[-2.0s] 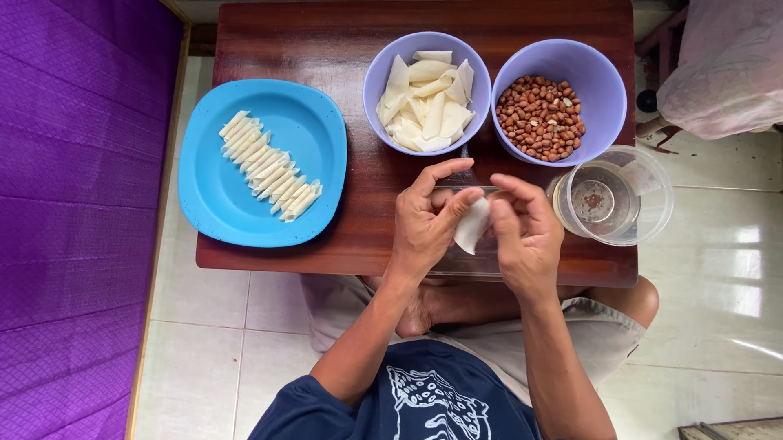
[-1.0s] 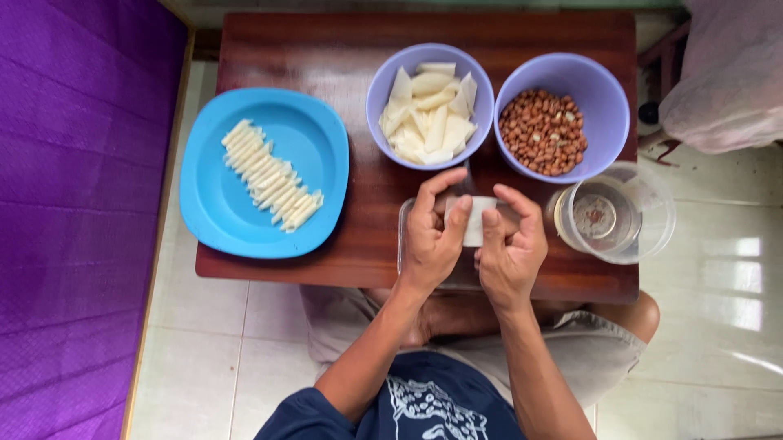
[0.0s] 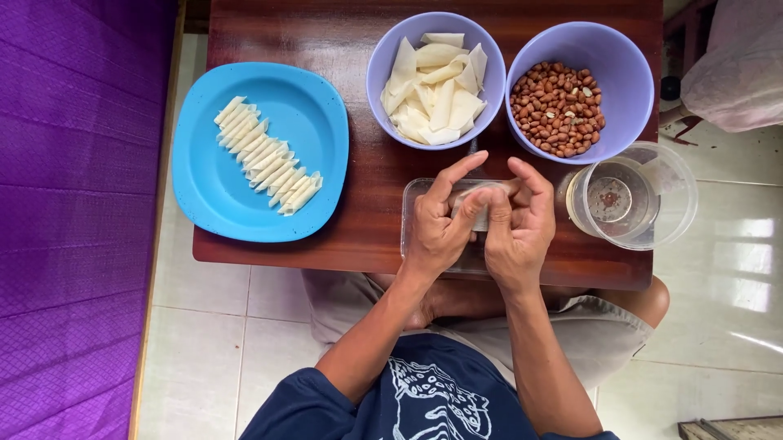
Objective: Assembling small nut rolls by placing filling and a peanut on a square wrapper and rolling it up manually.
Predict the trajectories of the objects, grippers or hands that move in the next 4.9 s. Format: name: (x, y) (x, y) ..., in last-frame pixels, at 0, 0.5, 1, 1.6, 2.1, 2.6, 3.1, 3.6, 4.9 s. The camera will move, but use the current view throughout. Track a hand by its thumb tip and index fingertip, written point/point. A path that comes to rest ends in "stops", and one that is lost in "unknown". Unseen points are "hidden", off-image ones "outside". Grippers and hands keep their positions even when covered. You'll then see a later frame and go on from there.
white square wrapper: (481, 203) (483, 202) (485, 200) (490, 211) (481, 214) (476, 218) (476, 221) (479, 224) (487, 211)
left hand: (488, 196)/(484, 154) (467, 188)/(476, 148) (469, 182)/(466, 143) (486, 200)/(473, 149) (479, 203)/(478, 160) (459, 197)/(462, 155) (458, 181)/(452, 139) (480, 187)/(471, 141) (486, 201)/(476, 152)
right hand: (498, 188)/(514, 159) (508, 189)/(518, 163) (506, 191)/(513, 167) (512, 199)/(533, 160) (503, 197)/(525, 162) (501, 197)/(515, 165) (492, 210)/(503, 180) (489, 210)/(502, 181) (505, 199)/(515, 172)

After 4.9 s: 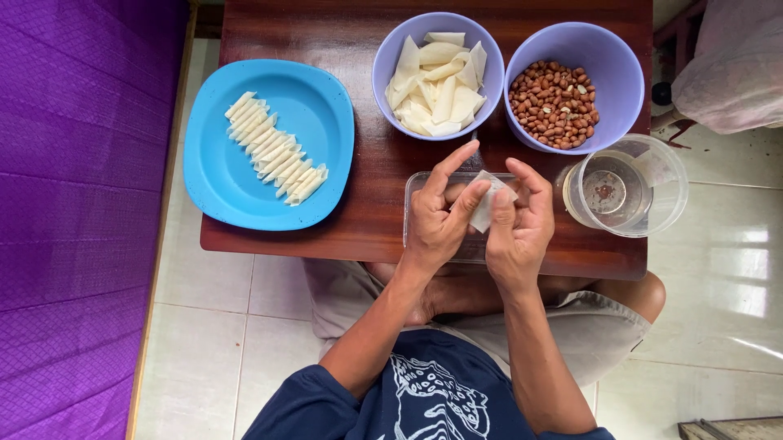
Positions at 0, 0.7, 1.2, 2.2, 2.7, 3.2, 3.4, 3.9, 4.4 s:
white square wrapper: (486, 199) (482, 207) (477, 203) (476, 219) (474, 228) (478, 212) (478, 208) stops
left hand: (484, 188)/(475, 141) (471, 180)/(464, 136) (475, 182)/(471, 140) (467, 208)/(467, 186) (472, 223)/(461, 212) (476, 208)/(465, 198) (469, 193)/(464, 190) (529, 77)/(540, 63) (533, 78)/(544, 70)
right hand: (503, 187)/(513, 161) (500, 185)/(514, 157) (497, 192)/(501, 165) (486, 223)/(486, 215) (489, 229)/(488, 226) (492, 214)/(492, 209) (516, 209)/(516, 195) (547, 108)/(544, 78) (583, 85)/(567, 67)

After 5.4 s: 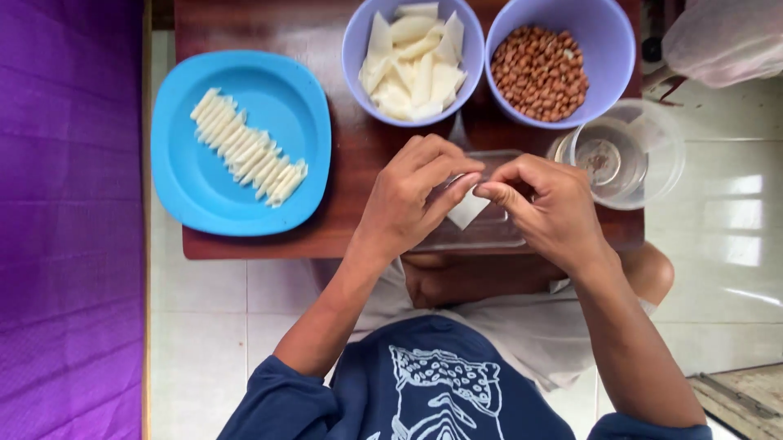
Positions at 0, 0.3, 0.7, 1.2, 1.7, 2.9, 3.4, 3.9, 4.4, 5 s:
white square wrapper: (466, 207) (462, 200) (464, 193) (463, 191) (462, 190) (460, 191) (461, 191) (462, 189) stops
left hand: (477, 177)/(482, 169) (457, 221)/(455, 210) (457, 211)/(457, 205) (455, 212)/(456, 207) (458, 213)/(456, 206) (459, 213)/(459, 203) (458, 212)/(456, 207) (459, 210)/(454, 206) (459, 209)/(454, 201) (460, 203)/(458, 200)
right hand: (476, 188)/(488, 191) (472, 208)/(463, 202) (463, 213)/(459, 209) (464, 222)/(465, 203) (467, 213)/(463, 207) (466, 212)/(465, 207) (467, 210)/(467, 205) (464, 209)/(467, 202) (467, 205)/(464, 202) (467, 202)/(467, 198)

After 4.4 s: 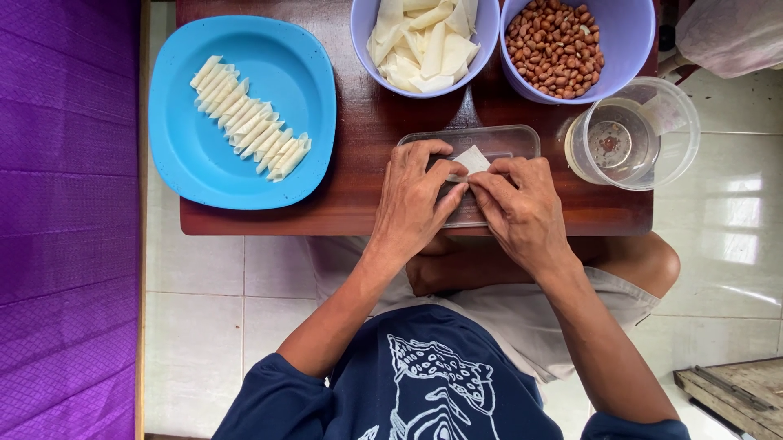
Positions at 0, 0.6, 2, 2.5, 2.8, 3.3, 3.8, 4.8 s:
white square wrapper: (471, 164) (475, 162) (473, 157) (460, 154) (474, 152) (471, 161) (462, 162) (463, 183)
left hand: (465, 185)/(461, 176) (467, 178)/(465, 174) (464, 171)/(461, 163) (445, 157)/(450, 140) (477, 178)/(468, 159) (478, 173)/(469, 158) (474, 176)/(465, 163) (474, 202)/(473, 179)
right hand: (474, 181)/(471, 178) (474, 178)/(475, 173) (473, 167)/(475, 164) (475, 161)/(474, 157) (481, 161)/(473, 155) (486, 164)/(465, 170) (478, 177)/(469, 166) (474, 193)/(462, 202)

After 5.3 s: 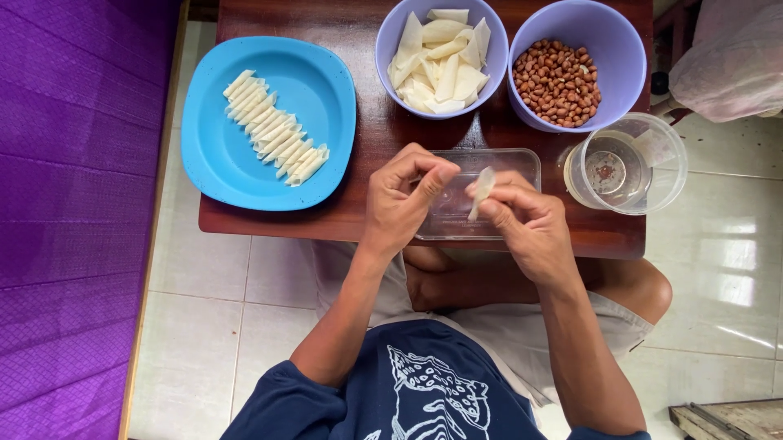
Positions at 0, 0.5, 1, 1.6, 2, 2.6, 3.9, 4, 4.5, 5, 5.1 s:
white square wrapper: (482, 193) (436, 171) (317, 184) (279, 116) (262, 101) (252, 104) (261, 111) stops
left hand: (452, 171)/(458, 166) (420, 192)/(423, 183) (321, 189)/(316, 168) (230, 137)/(229, 124) (235, 135)/(229, 115) (233, 129)/(236, 115) (249, 124)/(251, 110) (283, 129)/(285, 110) (367, 134)/(376, 113) (410, 23)/(414, 12) (422, 27)/(424, 18)
right hand: (478, 203)/(470, 203) (435, 184)/(425, 178) (330, 197)/(327, 203) (288, 128)/(296, 129) (277, 107)/(282, 104) (269, 109)/(272, 109) (318, 118)/(315, 108) (388, 76)/(385, 64) (426, 87)/(429, 56) (442, 31)/outside (446, 23)/outside

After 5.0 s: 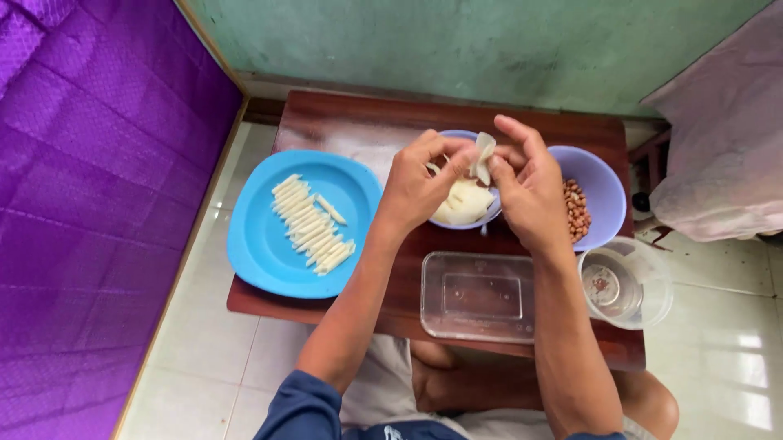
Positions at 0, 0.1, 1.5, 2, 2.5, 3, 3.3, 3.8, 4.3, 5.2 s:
white square wrapper: (483, 158) (487, 159) (473, 163) (474, 167) (476, 168) (476, 175) (474, 175) (476, 184) (485, 271) (480, 320)
left hand: (472, 156)/(474, 148) (479, 158)/(479, 151) (462, 159)/(469, 143) (465, 154)/(471, 157) (469, 151)/(476, 148) (474, 163)/(455, 184) (479, 168)/(463, 180) (477, 163)/(461, 184) (490, 252)/(467, 279) (477, 316)/(462, 330)
right hand: (492, 161)/(498, 118) (496, 156)/(499, 114) (483, 173)/(479, 156) (477, 164)/(476, 153) (497, 154)/(498, 154) (491, 160)/(479, 148) (492, 160)/(486, 159) (487, 161)/(486, 160) (499, 249)/(498, 251) (495, 298)/(492, 302)

